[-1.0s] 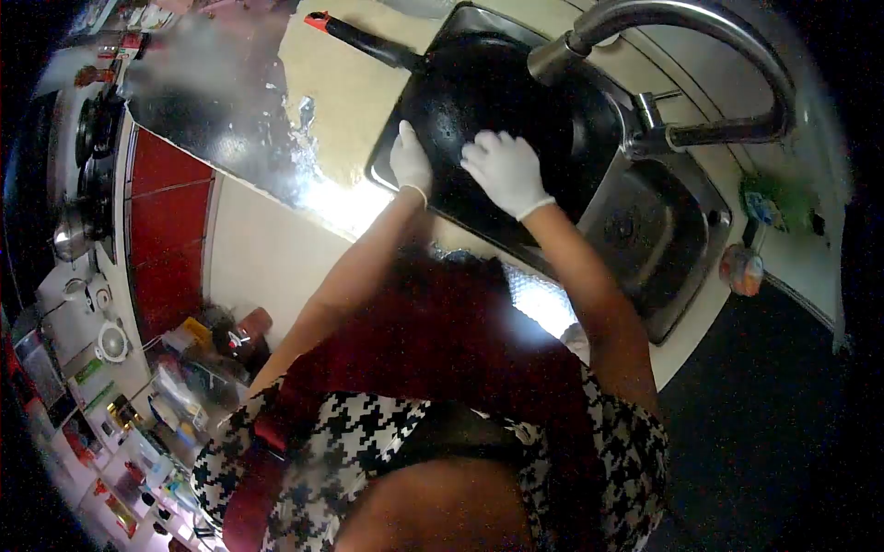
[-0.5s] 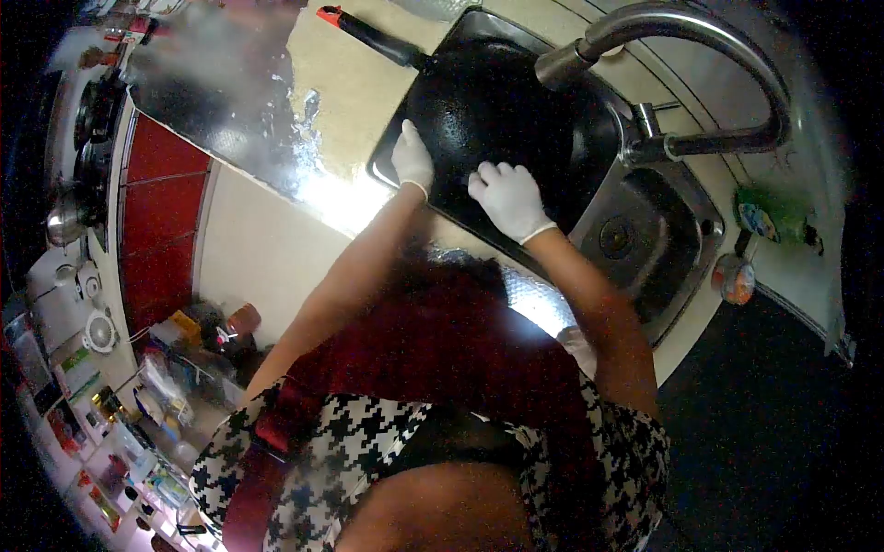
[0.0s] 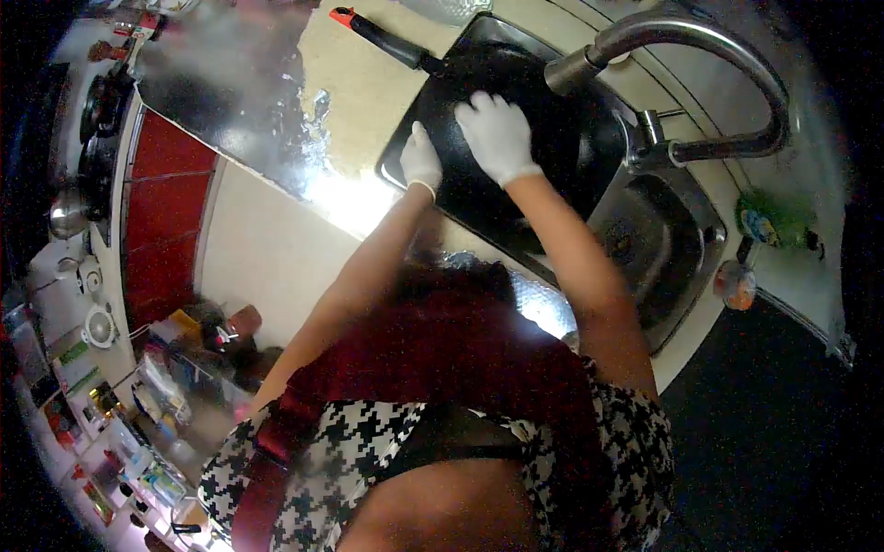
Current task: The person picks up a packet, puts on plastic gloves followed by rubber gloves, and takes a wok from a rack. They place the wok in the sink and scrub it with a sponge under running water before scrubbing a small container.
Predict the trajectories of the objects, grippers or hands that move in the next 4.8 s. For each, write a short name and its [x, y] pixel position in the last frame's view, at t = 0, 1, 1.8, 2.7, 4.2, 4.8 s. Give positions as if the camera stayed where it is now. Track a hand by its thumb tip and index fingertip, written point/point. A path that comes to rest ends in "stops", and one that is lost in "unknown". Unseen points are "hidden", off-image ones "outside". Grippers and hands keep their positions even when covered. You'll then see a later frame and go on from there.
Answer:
dark steel wool scourer: hidden [550, 199] [637, 274] hidden hidden hidden
round container lid with orange label: [736, 286] [736, 286] [736, 286] [710, 278] [681, 311] [681, 311]
left hand: [416, 122]/[425, 137] [422, 127]/[433, 136] [510, 207]/[513, 180] [514, 204]/[530, 181] [523, 205]/[537, 182] [541, 205]/[553, 182]
right hand: [470, 119]/[470, 116] [569, 192]/[549, 177] [660, 280]/[647, 258] [712, 263]/[733, 267] [707, 269]/[736, 275] [705, 270]/[733, 264]

